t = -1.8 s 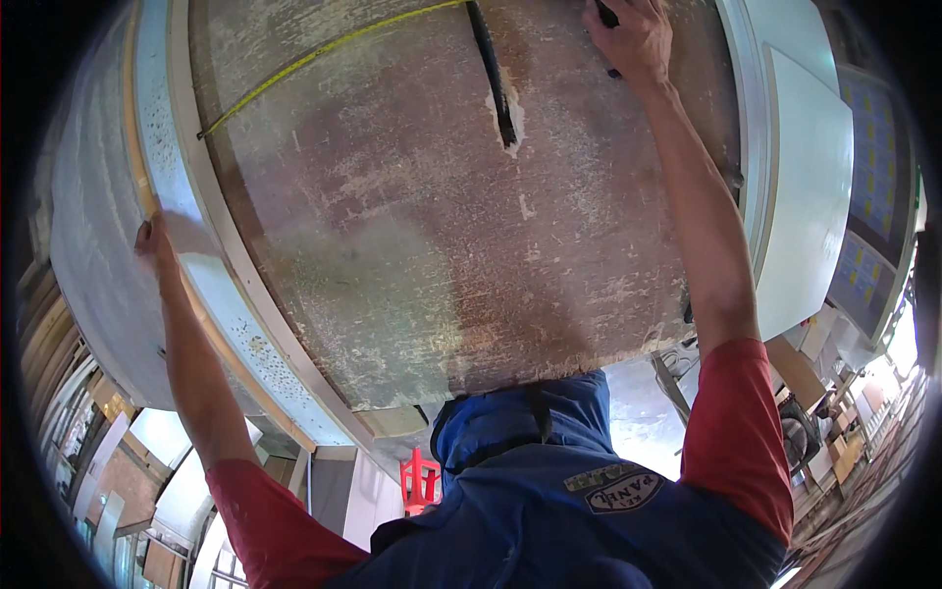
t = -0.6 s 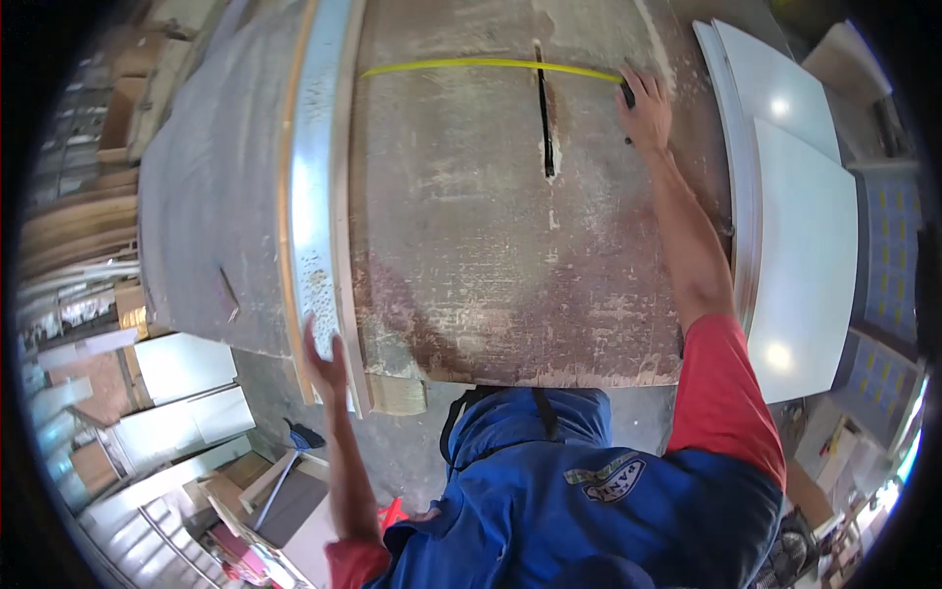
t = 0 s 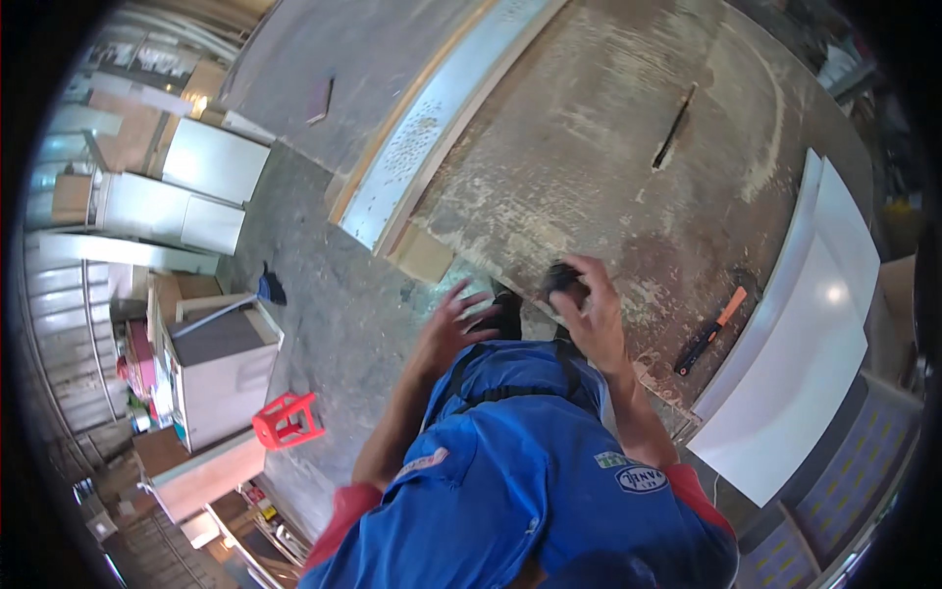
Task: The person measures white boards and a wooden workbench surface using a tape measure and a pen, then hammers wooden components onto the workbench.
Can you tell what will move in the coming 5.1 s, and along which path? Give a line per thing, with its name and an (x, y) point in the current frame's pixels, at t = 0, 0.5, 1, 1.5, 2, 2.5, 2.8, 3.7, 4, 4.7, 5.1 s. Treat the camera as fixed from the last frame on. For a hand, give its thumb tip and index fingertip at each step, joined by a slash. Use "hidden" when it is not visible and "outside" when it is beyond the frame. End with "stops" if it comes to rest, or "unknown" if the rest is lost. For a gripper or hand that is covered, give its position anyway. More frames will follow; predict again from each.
black tape measure with yellow blade: (564, 283) (341, 220) (328, 149) (332, 146) (329, 142) (327, 156) (335, 165) (341, 159) (357, 171) (517, 236) (576, 247)
claw hammer with orange and black handle: (715, 324) (736, 332) (588, 302) (494, 261) (471, 224) (466, 190) (480, 212) (627, 281) (656, 300) stops
left hand: (452, 299)/(467, 285) (327, 204)/(352, 194) (338, 152)/(333, 132) (352, 141)/(341, 118) (356, 151)/(349, 124) (331, 147)/(339, 145) (335, 150)/(345, 156) (340, 139)/(354, 144) (362, 145)/(385, 150) (510, 206)/(532, 201) (540, 221)/(558, 205)
right hand: (575, 280)/(593, 249) (718, 319)/(736, 315) (530, 293)/(543, 291) (435, 266)/(457, 260) (426, 232)/(447, 223) (432, 194)/(442, 186) (460, 206)/(457, 202) (572, 260)/(598, 263) (356, 191)/(376, 165) (495, 239)/(523, 211) (573, 249)/(593, 222)

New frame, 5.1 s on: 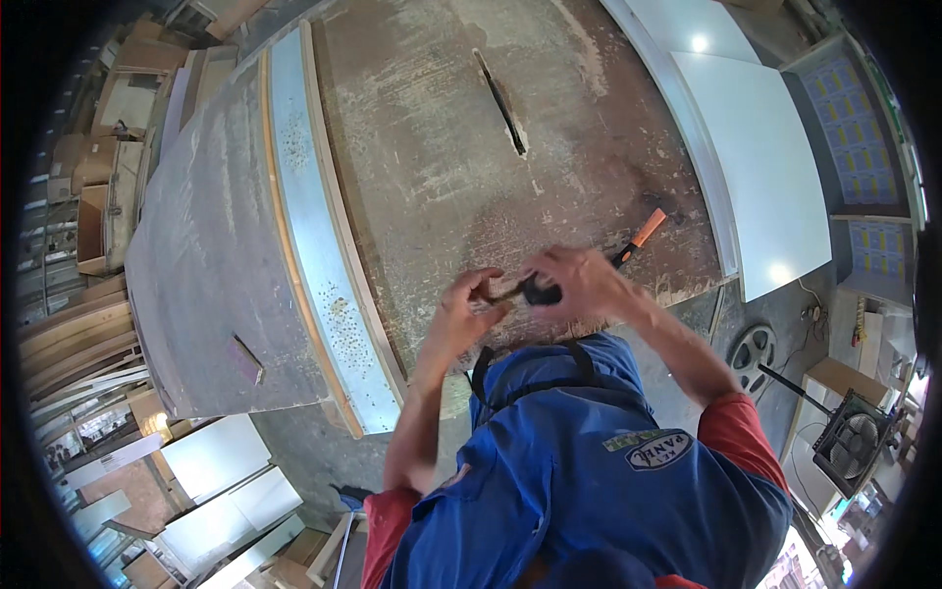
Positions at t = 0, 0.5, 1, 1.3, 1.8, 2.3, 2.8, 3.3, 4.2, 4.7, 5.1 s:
black tape measure with yellow blade: (542, 290) (636, 109) (610, 110) (609, 112) (610, 111) (609, 111) (609, 111) (608, 110) (583, 67) stops
left hand: (498, 299)/(497, 273) (354, 194)/(354, 184) (342, 196)/(343, 185) (342, 195)/(342, 186) (340, 193)/(341, 184) (341, 192)/(340, 184) (341, 192)/(340, 185) (341, 192)/(340, 184) (332, 151)/(329, 144) stops
right hand: (543, 296)/(534, 261) (638, 120)/(626, 101) (608, 120)/(598, 100) (607, 120)/(599, 102) (605, 119)/(599, 103) (603, 119)/(596, 102) (602, 118)/(595, 101) (603, 118)/(595, 101) (589, 76)/(580, 57) stops

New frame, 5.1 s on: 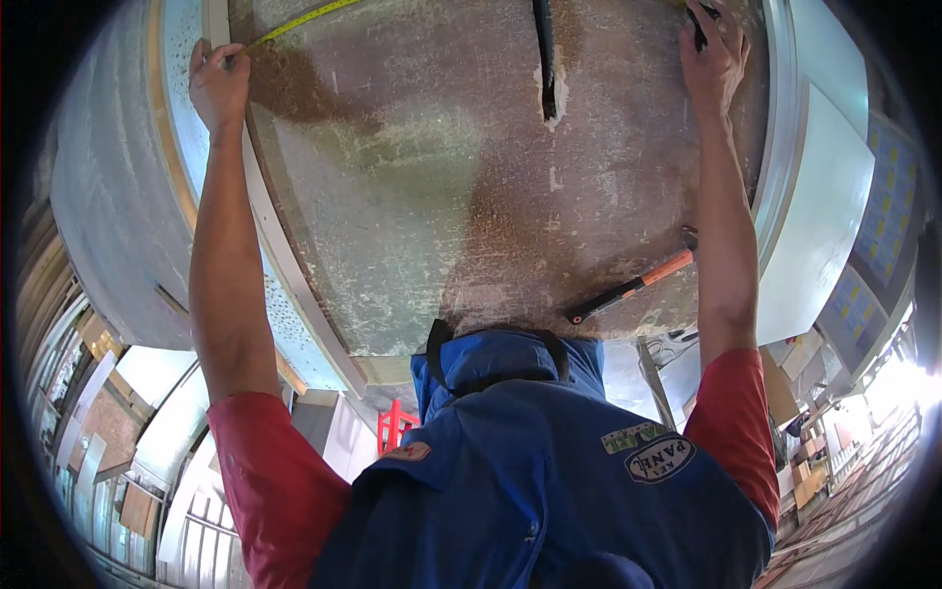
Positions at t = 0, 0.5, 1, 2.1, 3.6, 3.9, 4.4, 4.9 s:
black tape measure with yellow blade: (702, 24) (702, 27) (700, 34) (690, 26) (712, 126) (707, 128) stops
long pale blue guide board with wooden edges: (199, 165) (217, 168) (213, 171) (190, 191) (221, 191) (224, 195) (226, 205) (225, 205)
left hand: (240, 50)/(238, 39) (181, 78)/(171, 83) (174, 96)/(172, 105) (154, 111)/(143, 116) (309, 354)/(319, 338) stops
right hand: (696, 28)/(697, 4) (699, 33)/(696, 8) (704, 35)/(701, 10) (696, 28)/(695, 5) (693, 99)/(701, 77) (689, 101)/(697, 82) (692, 104)/(701, 84) (687, 93)/(693, 74)

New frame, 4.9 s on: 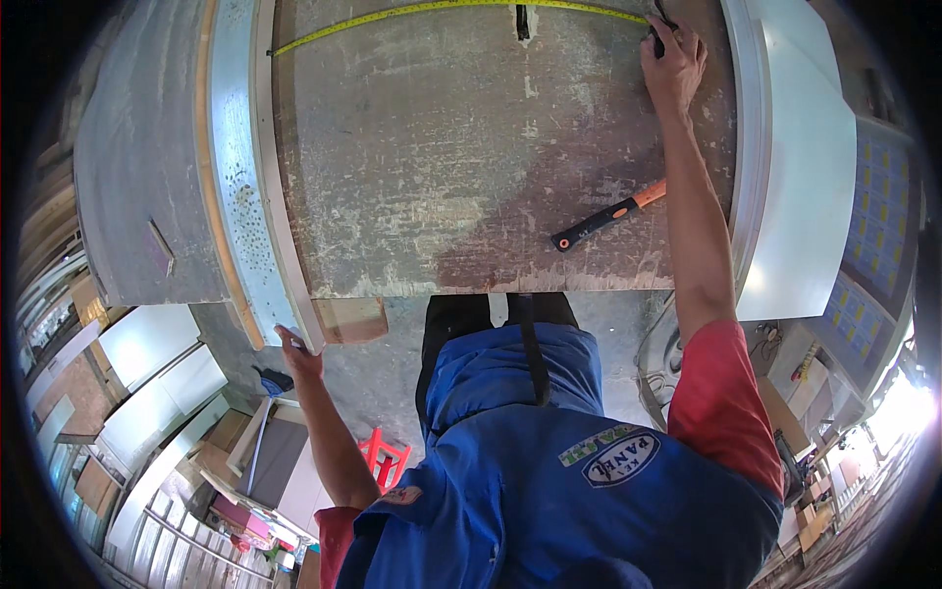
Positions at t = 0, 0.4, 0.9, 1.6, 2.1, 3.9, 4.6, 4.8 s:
black tape measure with yellow blade: (659, 37) (658, 37) (674, 96) (275, 408) (202, 344) (184, 240) stops
claw hammer with orange and black handle: (618, 211) (618, 211) (618, 211) (618, 211) (661, 173) outside outside outside
long pale blue guide board with wooden edges: (233, 118) (234, 119) (253, 89) stops
left hand: (274, 324)/(288, 316) (275, 322)/(291, 314) (289, 307)/(300, 304) (256, 373)/(271, 348) (209, 331)/(201, 316) (267, 101)/(247, 74) unknown
right hand: (650, 33)/(649, 12) (651, 35)/(650, 12) (659, 89)/(665, 58) (458, 279)/(469, 251) (635, 168)/(656, 175) outside outside outside

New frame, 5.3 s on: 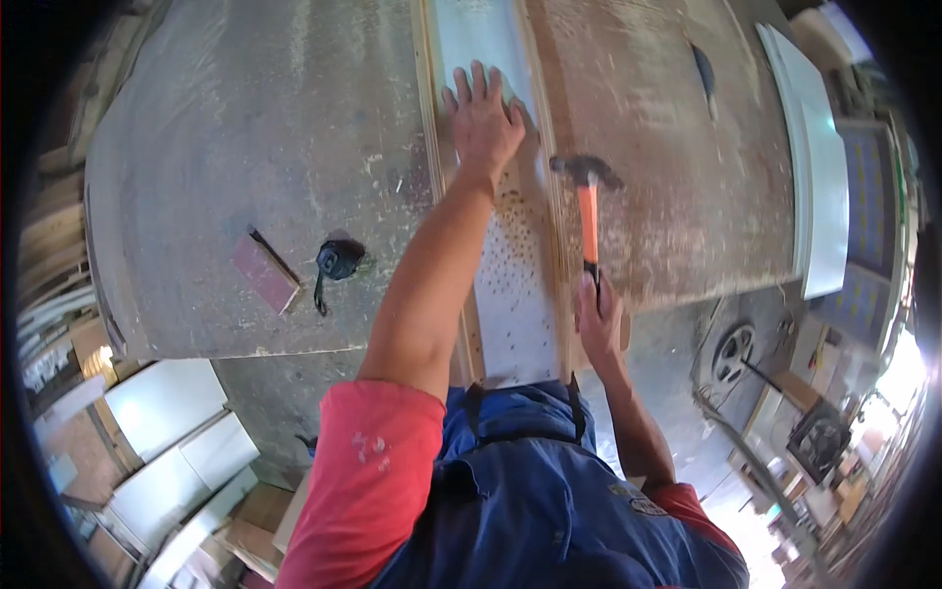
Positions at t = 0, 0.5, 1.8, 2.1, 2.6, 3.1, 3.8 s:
black tape measure with yellow blade: (339, 259) (339, 259) (339, 259) (339, 259) (332, 279) (342, 281) (478, 396)
claw hammer with orange and black handle: (589, 228) (552, 270) (542, 208) (527, 209) (350, 202) (337, 191) (337, 191)
left hand: (512, 98)/(496, 64) (501, 220)/(497, 181) (504, 218)/(498, 182) (469, 226)/(465, 191) (343, 272)/(340, 243) (357, 256)/(336, 225) (660, 357)/(672, 338)
right hand: (588, 271)/(583, 290) (547, 311)/(549, 320) (534, 255)/(546, 263) (532, 260)/(542, 264) (400, 275)/(412, 238) (576, 410)/(575, 411) (623, 405)/(619, 404)

